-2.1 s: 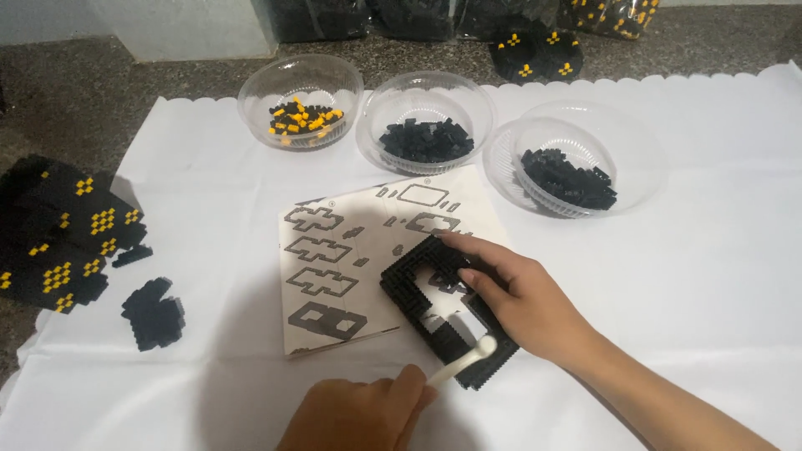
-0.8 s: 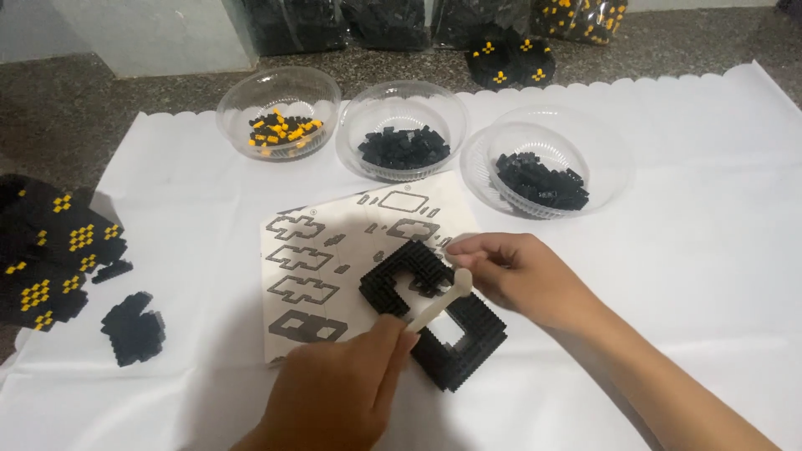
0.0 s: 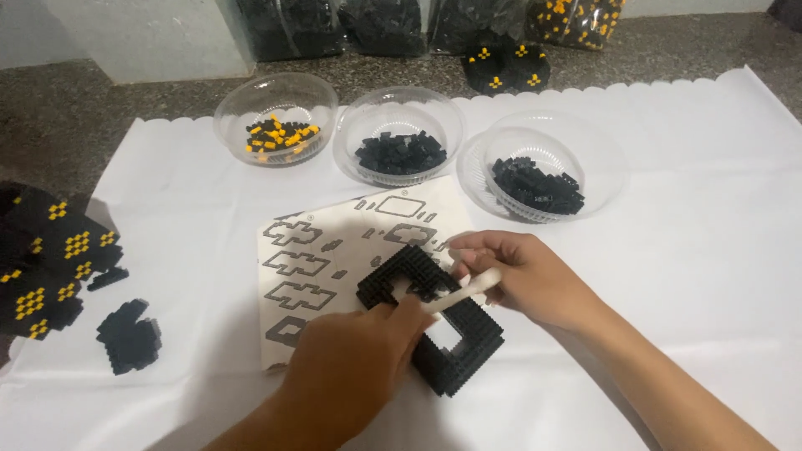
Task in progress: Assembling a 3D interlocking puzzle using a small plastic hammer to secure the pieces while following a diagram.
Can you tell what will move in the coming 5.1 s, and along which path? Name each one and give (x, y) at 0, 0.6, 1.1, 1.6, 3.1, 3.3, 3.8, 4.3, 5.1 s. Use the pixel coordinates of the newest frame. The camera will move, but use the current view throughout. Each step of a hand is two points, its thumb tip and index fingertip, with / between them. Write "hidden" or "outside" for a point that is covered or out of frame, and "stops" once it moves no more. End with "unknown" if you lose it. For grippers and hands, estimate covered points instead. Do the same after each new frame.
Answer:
black brick frame with yellow studs: (430, 319) (433, 322) (437, 324) (435, 322) (442, 334) (442, 335) (440, 335) (431, 337) (456, 320)
small white plastic hammer: (456, 297) (427, 275) (412, 257) (400, 268) (420, 301) (418, 300) (418, 304) (343, 242) hidden
left hand: (425, 329)/(408, 319) (406, 296)/(379, 309) (385, 288)/(384, 287) (373, 290)/(351, 310) (392, 318)/(368, 327) (390, 317)/(370, 324) (390, 320)/(366, 331) (331, 257)/(325, 264) (376, 301)/(377, 231)
right hand: (469, 251)/(445, 256) (469, 254)/(448, 267) (464, 261)/(445, 256) (454, 267)/(440, 254) (451, 304)/(423, 266) (449, 305)/(424, 267) (457, 293)/(423, 266) (431, 336)/(418, 264) (451, 291)/(405, 282)

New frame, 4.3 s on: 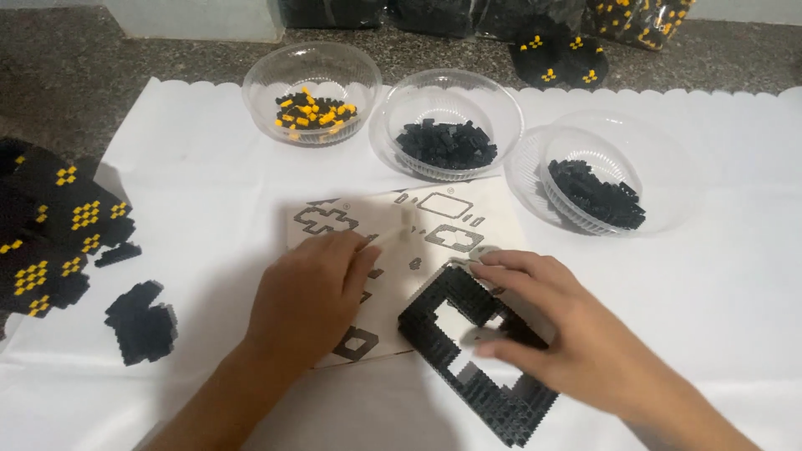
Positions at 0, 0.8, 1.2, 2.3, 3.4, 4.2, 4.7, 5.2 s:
black brick frame with yellow studs: (482, 352) (529, 343) (527, 345) (478, 338) (465, 335) stops
small white plastic hammer: (382, 237) hidden hidden hidden (459, 302) (465, 307) (470, 311) (469, 299)
left hand: (370, 252)/(360, 259) (438, 314)/(442, 233) (440, 325)/(445, 248) (418, 296)/(423, 257) (395, 345)/(440, 294) (398, 338)/(445, 297) (409, 340)/(451, 301) (399, 339)/(452, 293)
right hand: (481, 351)/(471, 270) (521, 308)/(450, 287) (501, 331)/(465, 288) (489, 310)/(467, 270) (511, 301)/(499, 261) stops

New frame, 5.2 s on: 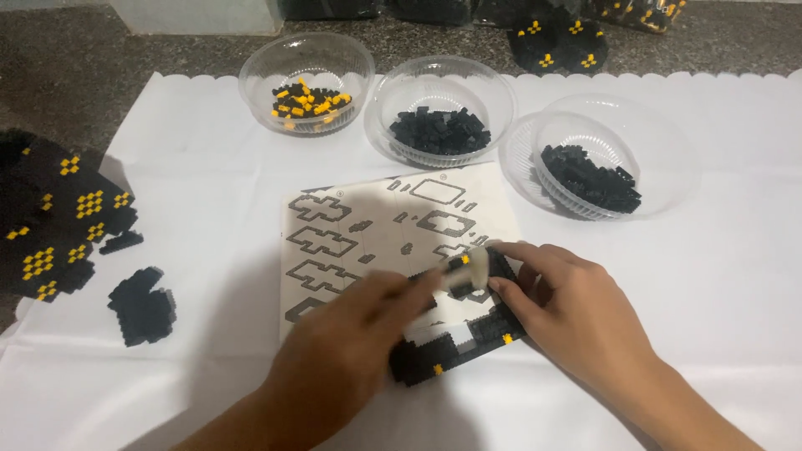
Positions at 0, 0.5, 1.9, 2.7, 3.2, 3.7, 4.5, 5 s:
black brick frame with yellow studs: (451, 316) (453, 317) (448, 325) (445, 323) (445, 327) (440, 311) (443, 316) (453, 299)
small white plastic hammer: (451, 279) (451, 287) (430, 296) (392, 213) (375, 218) stops
left hand: (385, 320)/(435, 274) (382, 318)/(432, 280) (371, 331)/(411, 287) (369, 231)/(381, 205) (405, 307)/(419, 282) (409, 281)/(419, 258) (414, 285)/(424, 264) (404, 280)/(414, 271)
right hand: (502, 286)/(491, 252) (502, 284)/(489, 251) (497, 284)/(509, 267) (492, 290)/(479, 250) (494, 287)/(490, 243) (492, 276)/(455, 271) (484, 285)/(455, 290) (495, 266)/(467, 260)

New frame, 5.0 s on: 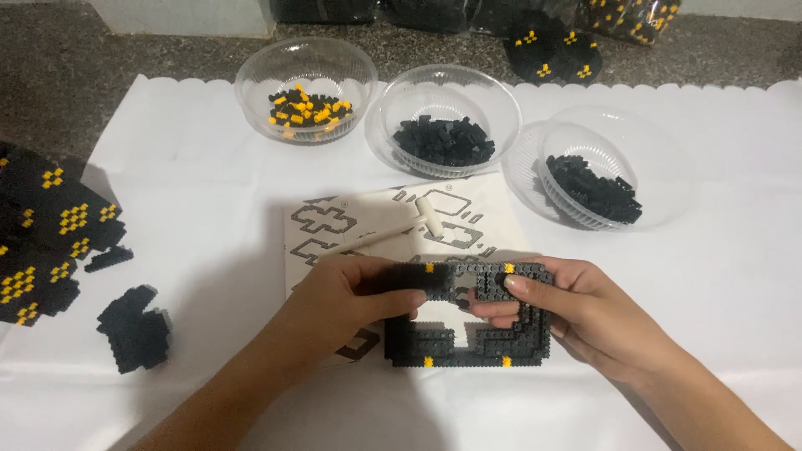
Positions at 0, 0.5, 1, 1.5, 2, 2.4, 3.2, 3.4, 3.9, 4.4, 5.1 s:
black brick frame with yellow studs: (467, 314) (464, 305) (442, 230) (414, 209) (358, 203) (363, 244) (347, 229) (332, 213) (281, 174) (278, 185) (249, 234)
paper instruction sheet: (403, 252) (403, 252) (403, 252) (403, 252) (403, 252) (403, 252) (403, 252) (403, 252) (403, 252) (403, 252) (403, 277)
left hand: (419, 297)/(426, 286) (415, 289)/(420, 271) (431, 302)/(408, 217) (386, 245)/(402, 224) (354, 248)/(343, 224) (340, 234)/(357, 243) (316, 191)/(344, 196) (300, 176)/(319, 214) (269, 168)/(289, 188) (268, 173)/(300, 179) (252, 201)/(246, 181)
right hand: (509, 281)/(477, 273) (522, 274)/(489, 287) (516, 282)/(485, 250) (531, 267)/(518, 235) (556, 232)/(535, 235) (544, 238)/(527, 243) (532, 249)/(508, 244) (534, 248)/(510, 247) (539, 245)/(520, 248) (541, 257)/(533, 241) (537, 283)/(535, 229)

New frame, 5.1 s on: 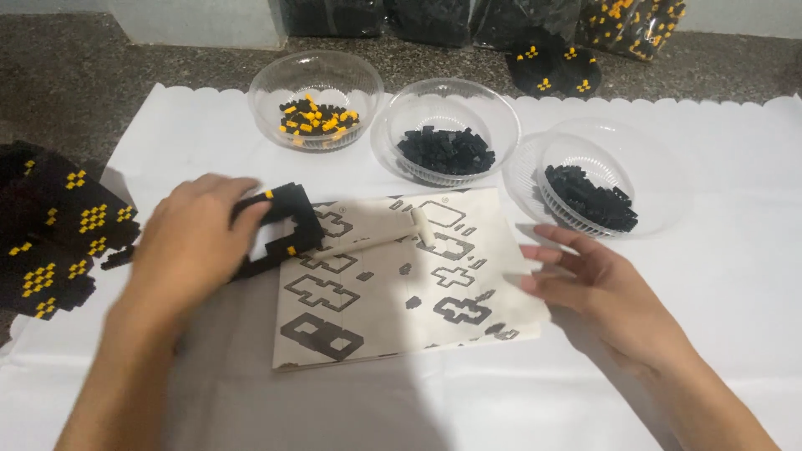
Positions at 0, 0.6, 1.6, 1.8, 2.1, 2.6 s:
black brick frame with yellow studs: (257, 236) (245, 237) (245, 237) (245, 237) (214, 237) (201, 233)
small white plastic hammer: (380, 241) (380, 241) (402, 233) (370, 228) (345, 212) (331, 206)
paper instruction sheet: (403, 277) (405, 268) (406, 273) (402, 274) (399, 275) (467, 315)
left hand: (261, 204)/(255, 186) (439, 373)/(440, 281) (396, 277)/(408, 243) (360, 245)/(375, 215) (316, 234)/(337, 203) (321, 221)/(323, 194)
right hand: (533, 287)/(532, 235) (512, 279)/(503, 236) (511, 285)/(509, 242) (510, 288)/(509, 242) (512, 283)/(507, 243) (594, 338)/(600, 360)

